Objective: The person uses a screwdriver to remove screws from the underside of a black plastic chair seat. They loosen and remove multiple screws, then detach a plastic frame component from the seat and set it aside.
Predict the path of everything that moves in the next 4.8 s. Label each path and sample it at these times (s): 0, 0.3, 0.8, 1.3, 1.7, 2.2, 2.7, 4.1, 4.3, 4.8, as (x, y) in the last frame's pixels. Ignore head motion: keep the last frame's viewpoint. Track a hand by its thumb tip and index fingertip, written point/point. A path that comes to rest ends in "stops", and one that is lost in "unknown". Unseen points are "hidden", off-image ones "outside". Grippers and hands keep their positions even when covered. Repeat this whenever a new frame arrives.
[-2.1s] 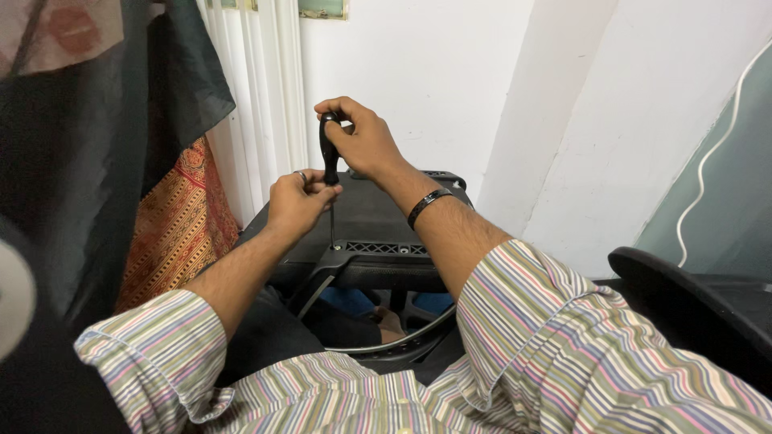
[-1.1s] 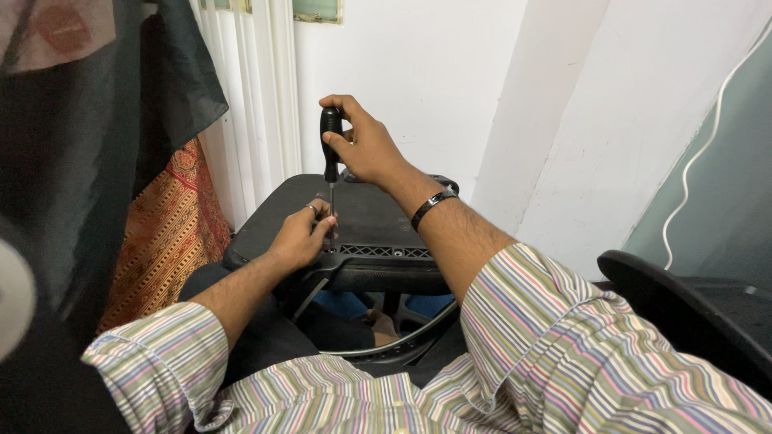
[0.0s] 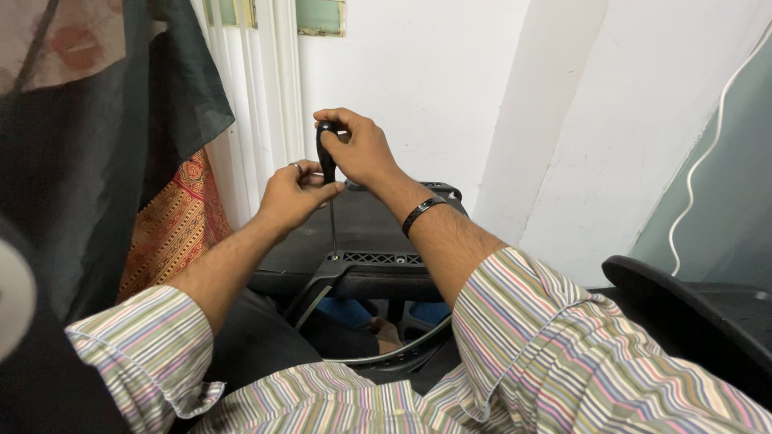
left hand: (341, 186)/(329, 176) (341, 184)/(334, 175) (337, 185)/(320, 180) (338, 204)/(324, 194) (337, 201)/(332, 197) (338, 196)/(336, 191) (336, 197)/(336, 194) (333, 199)/(331, 189) (334, 198)/(331, 185) (334, 195)/(328, 179)
right hand: (324, 134)/(317, 117) (329, 132)/(321, 116) (319, 142)/(317, 112) (322, 144)/(317, 115) (324, 148)/(317, 122) (320, 149)/(322, 115) (318, 149)/(325, 116) (323, 142)/(321, 115) (319, 137)/(320, 116) (318, 136)/(319, 114)

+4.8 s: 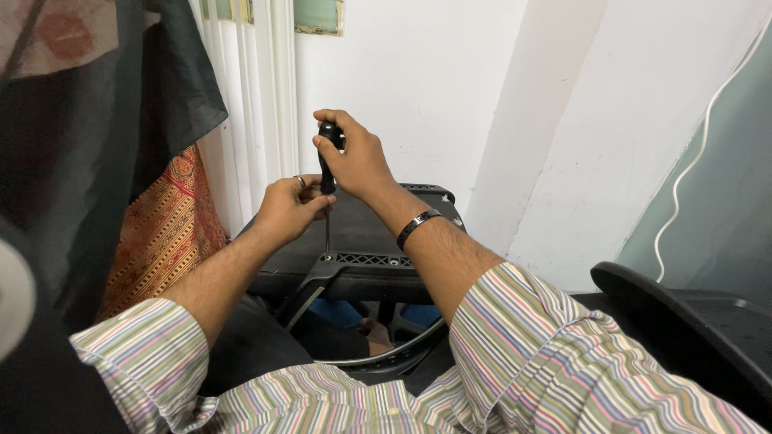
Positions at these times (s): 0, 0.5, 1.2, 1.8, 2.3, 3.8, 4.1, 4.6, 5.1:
black-handled screwdriver: (327, 188) (328, 186) (328, 184) (324, 184) (319, 183) (261, 254) (321, 222) (346, 193) (333, 191)
small silver screw: (327, 257) (328, 259) (330, 260) (328, 261) (326, 263) (321, 273) hidden hidden hidden
left hand: (330, 198)/(325, 182) (341, 194)/(323, 183) (339, 189)/(329, 182) (338, 191)/(323, 187) (330, 187)/(324, 187) (257, 233)/(274, 240) (330, 233)/(331, 241) (329, 265)/(327, 260) (328, 254)/(324, 250)
right hand: (317, 140)/(318, 118) (317, 141)/(315, 119) (322, 136)/(317, 122) (317, 138)/(311, 116) (324, 145)/(324, 119) (301, 243)/(311, 247) (305, 197)/(318, 205) (329, 171)/(349, 177) (317, 171)/(339, 166)

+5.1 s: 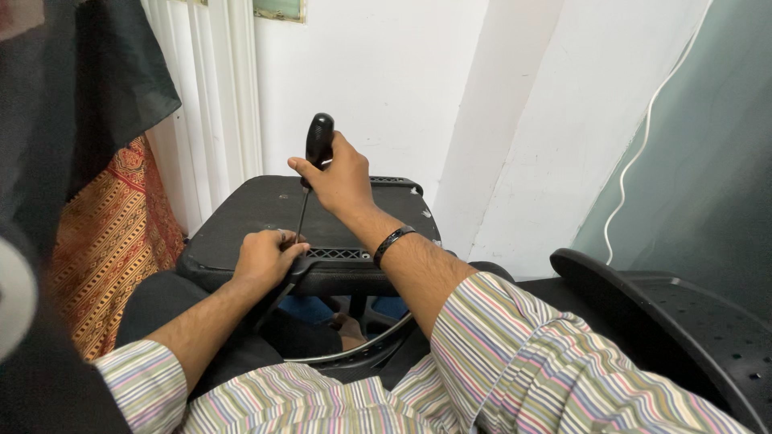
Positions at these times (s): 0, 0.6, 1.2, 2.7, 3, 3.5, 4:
left hand: (304, 246)/(299, 242) (309, 245)/(302, 243) (304, 239)/(301, 240) (303, 229)/(305, 248) (299, 230)/(305, 247) (298, 232)/(306, 245) (305, 172)/(304, 169)
right hand: (291, 161)/(314, 156) (284, 153)/(314, 118) (284, 138)/(303, 118) (284, 140)/(308, 109) (291, 137)/(306, 114) (275, 127)/(299, 113) (276, 126)/(280, 89)

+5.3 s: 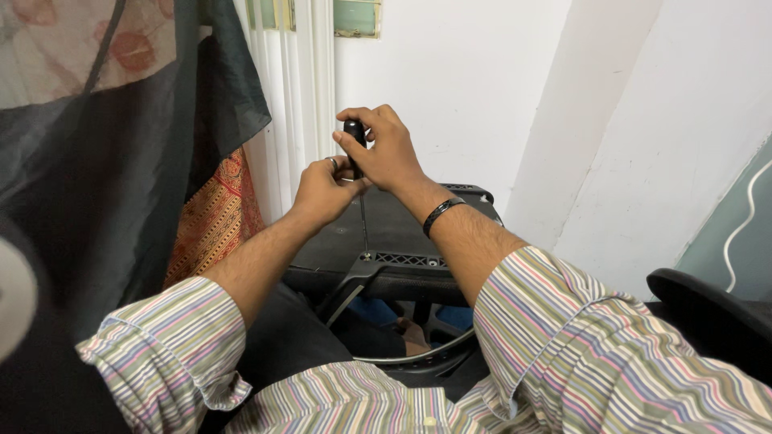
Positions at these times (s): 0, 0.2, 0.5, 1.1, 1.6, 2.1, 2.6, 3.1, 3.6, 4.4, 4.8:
black-handled screwdriver: (358, 180) (359, 181) (358, 174) (361, 183) (357, 182) (351, 187) (334, 178) (283, 241) (268, 245) (282, 239) (338, 224)
small silver screw: (367, 256) (365, 257) (362, 255) (359, 260) (362, 254) (358, 259) (354, 258) (350, 262) (345, 266) (372, 240) (624, 308)
left hand: (368, 184)/(358, 177) (373, 184)/(361, 173) (368, 175)/(362, 167) (372, 188)/(368, 175) (364, 197)/(362, 185) (365, 213)/(364, 208) (346, 209)/(343, 206) (297, 264)/(302, 259) (283, 265)/(290, 258) (289, 260)/(296, 256) (342, 245)/(352, 243)
right hand: (340, 136)/(342, 119) (348, 132)/(342, 114) (352, 131)/(347, 108) (363, 139)/(361, 107) (351, 140)/(347, 103) (333, 140)/(331, 102) (350, 145)/(357, 112) (347, 261)/(359, 263) (352, 264)/(352, 256) (382, 240)/(379, 235) (633, 320)/(635, 307)

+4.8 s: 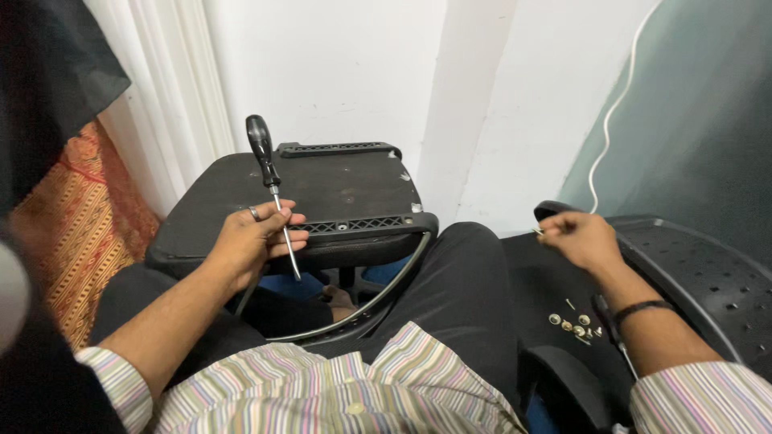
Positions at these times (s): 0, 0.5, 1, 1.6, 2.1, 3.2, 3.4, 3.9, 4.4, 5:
black-handled screwdriver: (274, 189) (314, 199) (347, 167) (413, 155) (422, 162) (415, 153) (409, 155) (406, 151) stops
small silver screw: (408, 221) (408, 221) (408, 221) (408, 221) (408, 221) (390, 226) (390, 226) (389, 224) stops
left hand: (283, 211)/(291, 207) (323, 219)/(331, 212) (351, 198)/(362, 193) (351, 262)/(325, 217) (335, 251)/(321, 229) (336, 253)/(320, 225) (336, 253)/(320, 224) (333, 262)/(319, 219) (331, 264)/(322, 215) (324, 243)/(312, 222)
right hand: (543, 239)/(544, 228) (579, 306)/(582, 303) (408, 161)/(418, 130) (431, 114)/(444, 77) (437, 118)/(447, 76) (417, 109)/(437, 69) (412, 112)/(430, 70) (406, 103)/(416, 75) (385, 87)/(389, 86) (411, 65)/(392, 87)

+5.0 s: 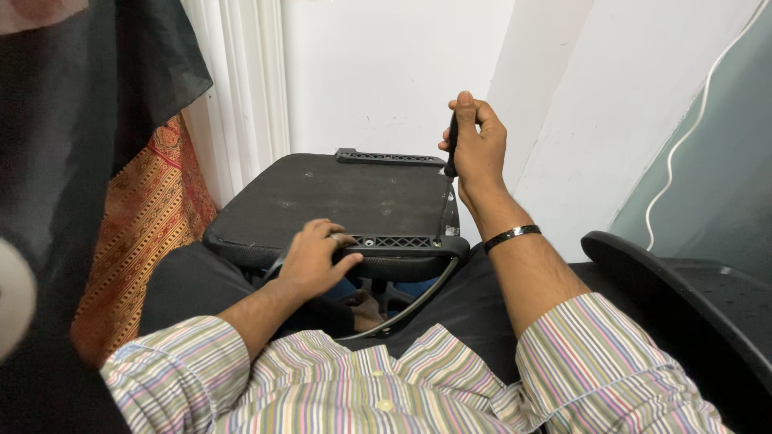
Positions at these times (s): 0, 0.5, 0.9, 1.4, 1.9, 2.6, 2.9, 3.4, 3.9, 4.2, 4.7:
black-handled screwdriver: (450, 172) (452, 169) (451, 169) (445, 167) (443, 166) (443, 162) (442, 161) stops
small silver screw: (437, 244) (438, 240) (436, 239) (435, 241) (433, 241) (439, 235) stops
left hand: (359, 260)/(350, 238) (275, 226)/(222, 233) (278, 233)/(234, 236) (275, 232)/(237, 234) (277, 232)/(238, 232) (431, 155)/(419, 136) (452, 146)/(449, 141) (452, 156)/(435, 149) (454, 160)/(448, 153) (452, 166)/(440, 157) (450, 152)/(442, 150)
right hand: (468, 94)/(445, 114) (478, 86)/(459, 101) (468, 86)/(454, 96) (458, 92)/(442, 97) (451, 98)/(447, 91) (442, 93)/(442, 91) (444, 91)/(440, 93) (446, 100)/(447, 92) (440, 106)/(445, 87) (447, 100)/(450, 88) (447, 106)/(444, 85)

